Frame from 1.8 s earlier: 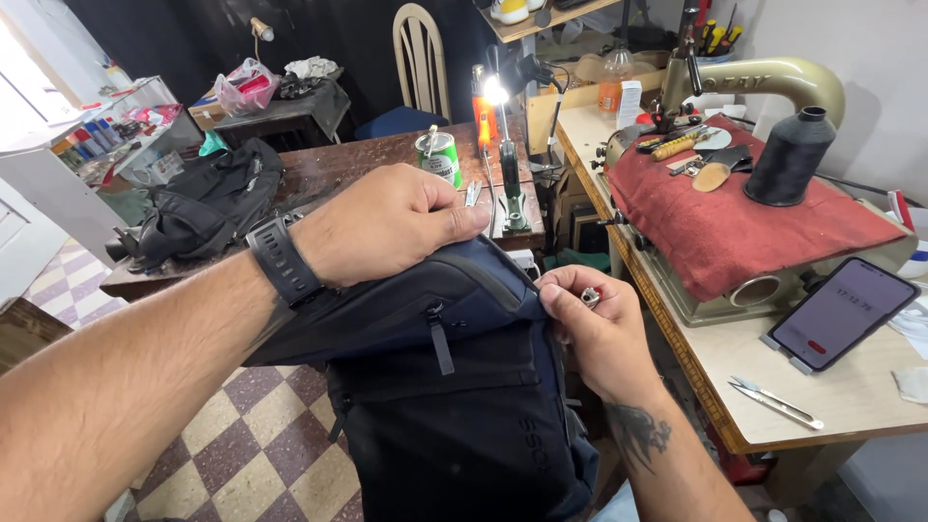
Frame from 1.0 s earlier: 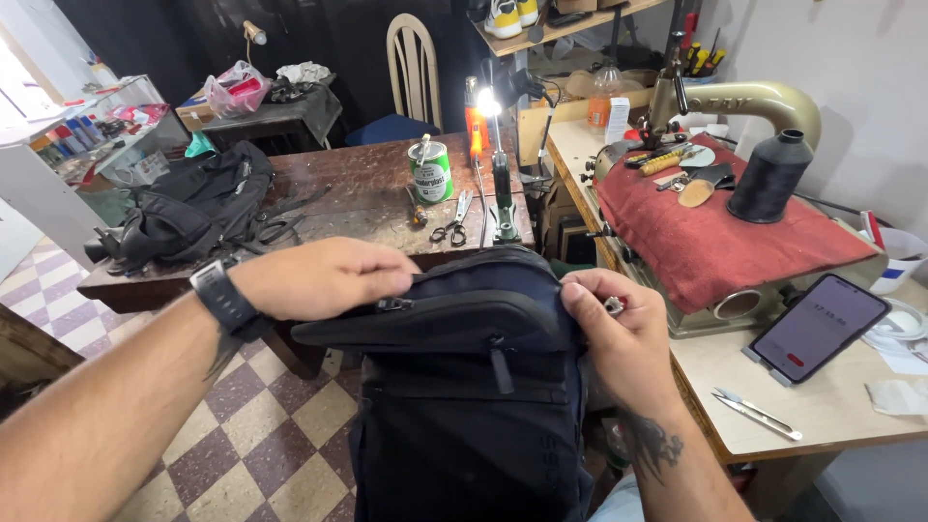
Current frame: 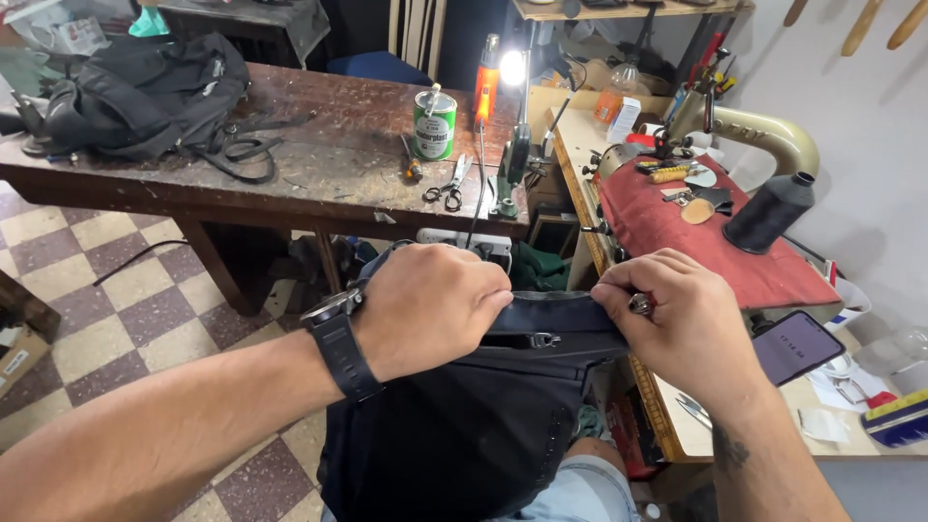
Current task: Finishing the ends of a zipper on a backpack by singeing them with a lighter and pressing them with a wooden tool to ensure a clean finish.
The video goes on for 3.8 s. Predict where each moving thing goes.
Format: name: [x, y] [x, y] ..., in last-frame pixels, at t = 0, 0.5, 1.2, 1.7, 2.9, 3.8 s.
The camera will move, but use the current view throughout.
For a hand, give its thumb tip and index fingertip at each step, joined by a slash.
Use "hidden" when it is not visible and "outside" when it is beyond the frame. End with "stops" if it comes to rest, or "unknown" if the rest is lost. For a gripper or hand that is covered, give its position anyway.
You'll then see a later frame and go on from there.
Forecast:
navy and black backpack: [457, 399] [451, 402] [444, 378] [456, 373] [433, 348] [435, 356]
small red lighter with metal top: [639, 303] [598, 332] [590, 265] [636, 238] [563, 188] [522, 182]
left hand: [508, 295]/[488, 312] [511, 317]/[497, 318] [472, 236]/[440, 267] [441, 334]/[454, 320] [455, 318]/[450, 289] [446, 282]/[439, 304]
right hand: [599, 292]/[605, 290] [567, 312]/[577, 318] [536, 268]/[533, 224] [577, 240]/[576, 246] [522, 206]/[532, 217] [487, 205]/[491, 204]

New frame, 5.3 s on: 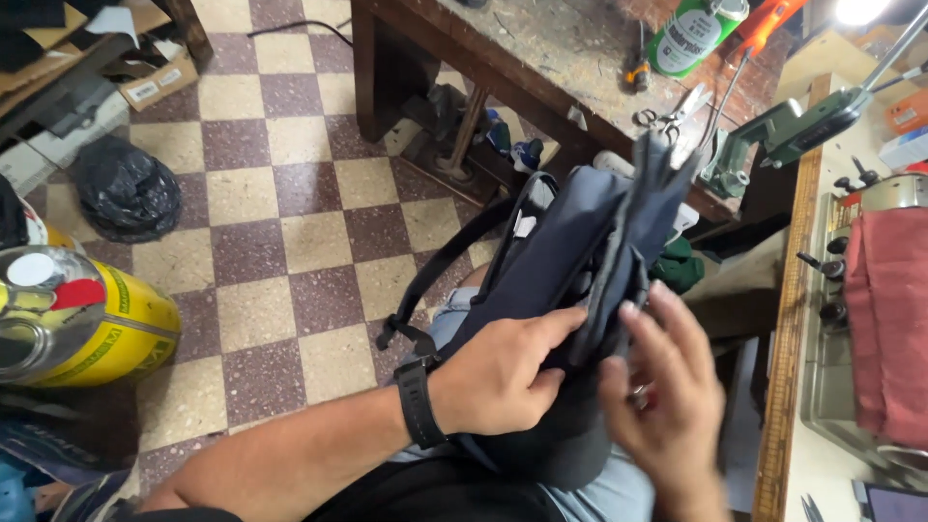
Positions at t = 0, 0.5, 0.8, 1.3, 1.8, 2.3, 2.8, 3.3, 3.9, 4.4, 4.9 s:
navy and black backpack: [558, 304] [574, 350] [556, 356] [559, 363] [543, 361] [582, 335] [601, 324] [603, 317] [597, 340] [589, 345] [601, 345]
small red lighter with metal top: [641, 396] hidden hidden hidden hidden hidden hidden [779, 329] [858, 383] [826, 421] [821, 373]
left hand: [556, 375]/[594, 308] [548, 294]/[609, 278] [625, 328]/[627, 334] [620, 318]/[613, 325] [635, 321]/[557, 304] [618, 312]/[627, 292] [626, 408]/[641, 347] [630, 385]/[664, 325] [685, 402]/[708, 359] [687, 410]/[727, 377] [731, 406]/[731, 388]
right hand: [613, 362]/[619, 313] [679, 369]/[664, 350] [705, 408]/[651, 385] [647, 461]/[628, 432] [679, 458]/[666, 437] [663, 409]/[638, 390] [720, 344]/[681, 298] [754, 317]/[734, 301] [791, 382]/[784, 376] [808, 398]/[775, 383] [789, 375]/[774, 379]

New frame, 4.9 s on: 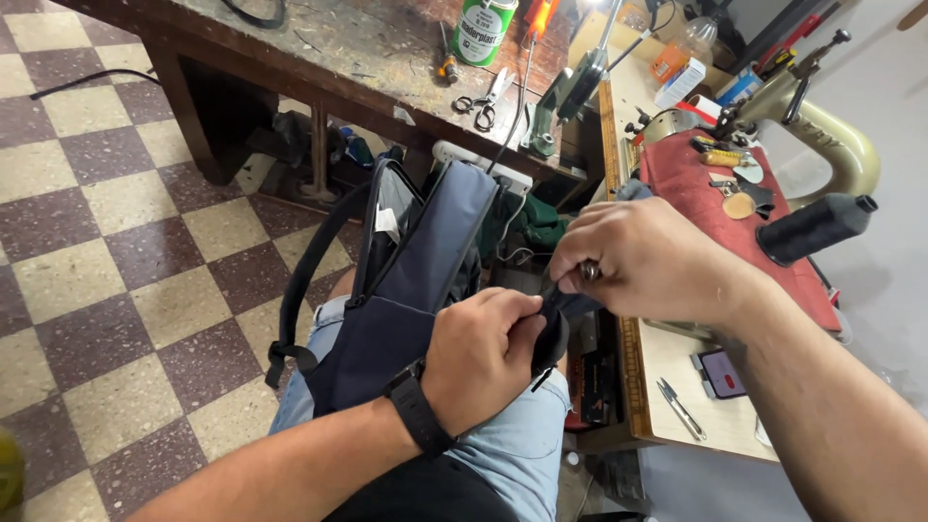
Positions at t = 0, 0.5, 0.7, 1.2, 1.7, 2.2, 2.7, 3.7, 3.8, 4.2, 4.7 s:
navy and black backpack: [428, 304] [434, 285] [411, 261] [400, 253] [388, 240] [396, 304] [415, 298] [410, 309] [415, 302] [430, 297] [430, 306]
tan oval wooden tool: [738, 206] [738, 206] [738, 206] [663, 214] [568, 223] [443, 236] [498, 212] [494, 192] [479, 228] [478, 240] [517, 168]
left hand: [539, 320]/[539, 306] [453, 301]/[443, 272] [383, 292]/[366, 259] [355, 288]/[340, 258] [389, 260]/[391, 247] [439, 206]/[408, 200] [454, 182]/[440, 202] [455, 179]/[458, 195] [454, 176]/[456, 195] [465, 177]/[465, 202] [476, 190]/[467, 223]
right hand: [570, 279]/[561, 286] [449, 243]/[451, 229] [520, 189]/[543, 154] [722, 195]/[733, 193] unknown

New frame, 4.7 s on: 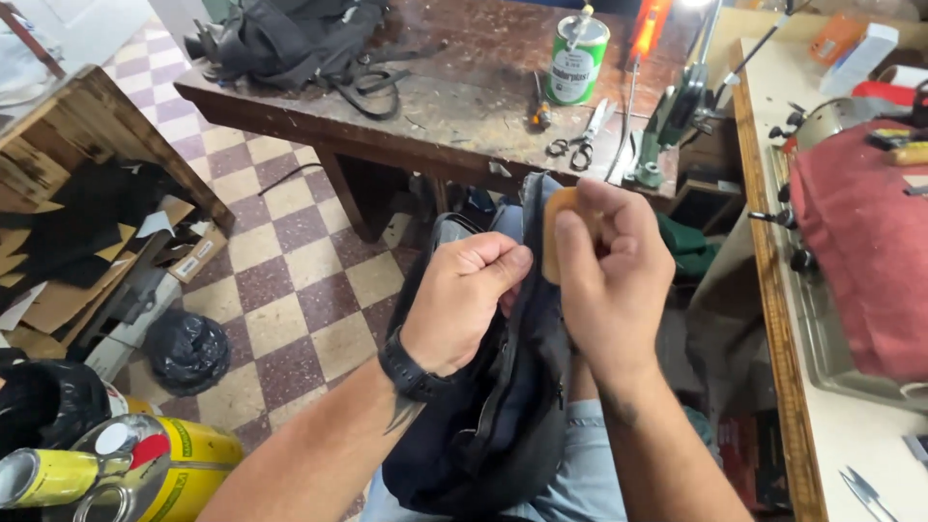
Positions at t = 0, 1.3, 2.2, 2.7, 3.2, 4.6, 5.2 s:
navy and black backpack: [486, 370] [477, 353] [484, 361] [493, 360] stops
tan oval wooden tool: [558, 232] [516, 341] [525, 273] [538, 264] [520, 278] [527, 278] [532, 305]
left hand: [531, 253]/[521, 287] [488, 269]/[486, 253] [502, 262]/[487, 236] [507, 267]/[488, 238] [516, 270]/[497, 239] [507, 266]/[489, 236] [504, 263]/[484, 234]
right hand: [575, 228]/[587, 200] [524, 335]/[533, 306] [536, 264]/[551, 237] [544, 262]/[554, 235] [556, 271]/[563, 249] [549, 269]/[554, 246] [537, 289]/[532, 273]

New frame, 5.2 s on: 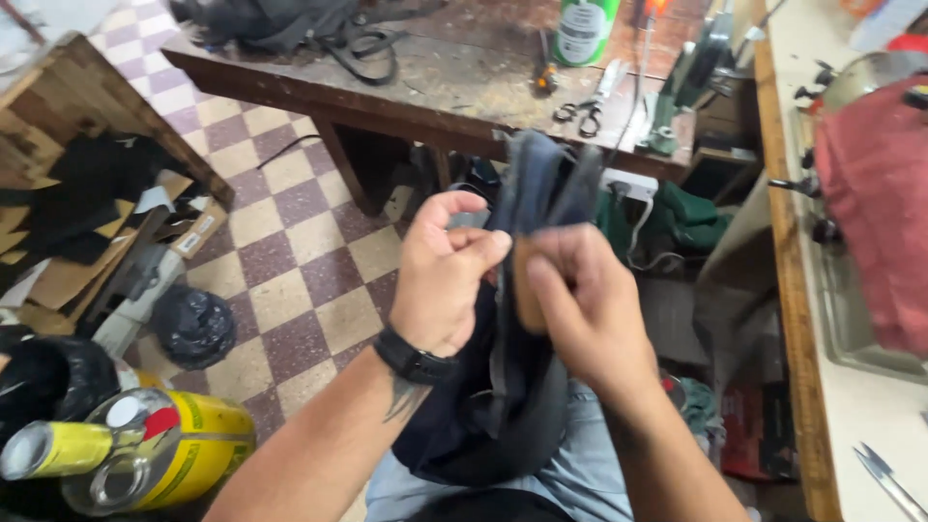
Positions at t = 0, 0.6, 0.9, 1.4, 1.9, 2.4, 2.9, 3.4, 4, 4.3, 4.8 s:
navy and black backpack: [493, 341] [490, 338] [488, 337] [490, 336] [499, 322] [498, 318] [502, 319] stops
tan oval wooden tool: [529, 284] [532, 305] [531, 304] [533, 332] [550, 322] [539, 283] [537, 265] [543, 268] [556, 286] [553, 291] [570, 257]
left hand: [502, 235]/[480, 205] [508, 233]/[484, 199] [509, 236]/[486, 203] [509, 244]/[511, 228] [518, 288]/[494, 245] [504, 286]/[494, 255] [507, 272]/[504, 269] [518, 276]/[523, 275] [530, 276]/[534, 274] [532, 276]/[537, 273] [541, 286]/[547, 285]
right hand: [537, 262]/[532, 245] [532, 272]/[530, 256] [534, 274]/[538, 259] [545, 316]/[540, 299] [560, 307]/[552, 307] [555, 268]/[562, 248] [551, 243]/[554, 226] [561, 250]/[563, 232] [573, 266]/[575, 249] [573, 268]/[577, 252] [592, 235]/[595, 222]

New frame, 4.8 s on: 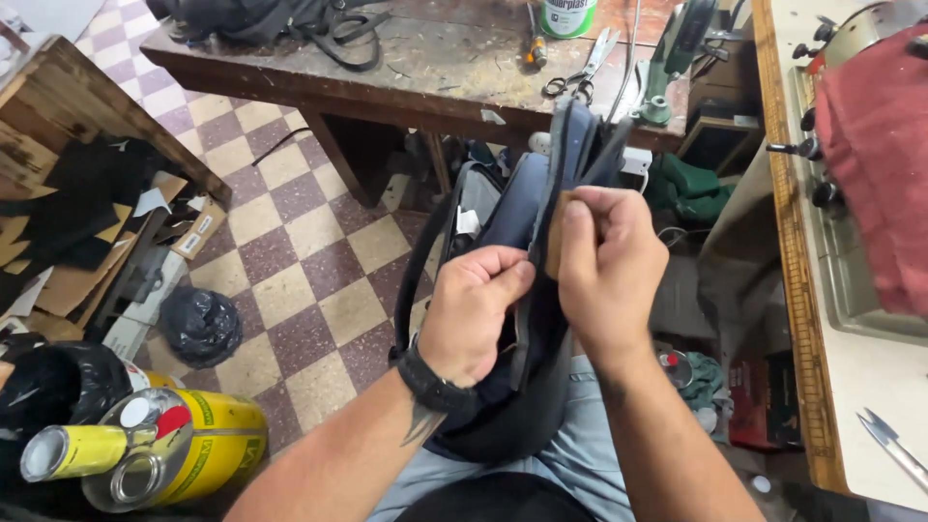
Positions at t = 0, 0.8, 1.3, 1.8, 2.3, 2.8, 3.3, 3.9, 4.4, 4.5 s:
tan oval wooden tool: [558, 235] [557, 251] [521, 349] [493, 372] [549, 332] [554, 259] [549, 259] [537, 307] [587, 302] [578, 267]
left hand: [533, 267]/[539, 265] [537, 262]/[545, 260] [530, 261]/[533, 263] [535, 254]/[507, 273] [528, 260]/[530, 257] [526, 258]/[527, 257] [536, 265]/[540, 262] stops
right hand: [580, 211]/[582, 198] [575, 233]/[578, 221] [549, 315]/[546, 304] [497, 357]/[519, 293] [561, 315]/[562, 302] [568, 229]/[572, 218] [561, 234]/[565, 222] [566, 263]/[558, 264] [600, 278]/[588, 273] [602, 242]/[598, 233]

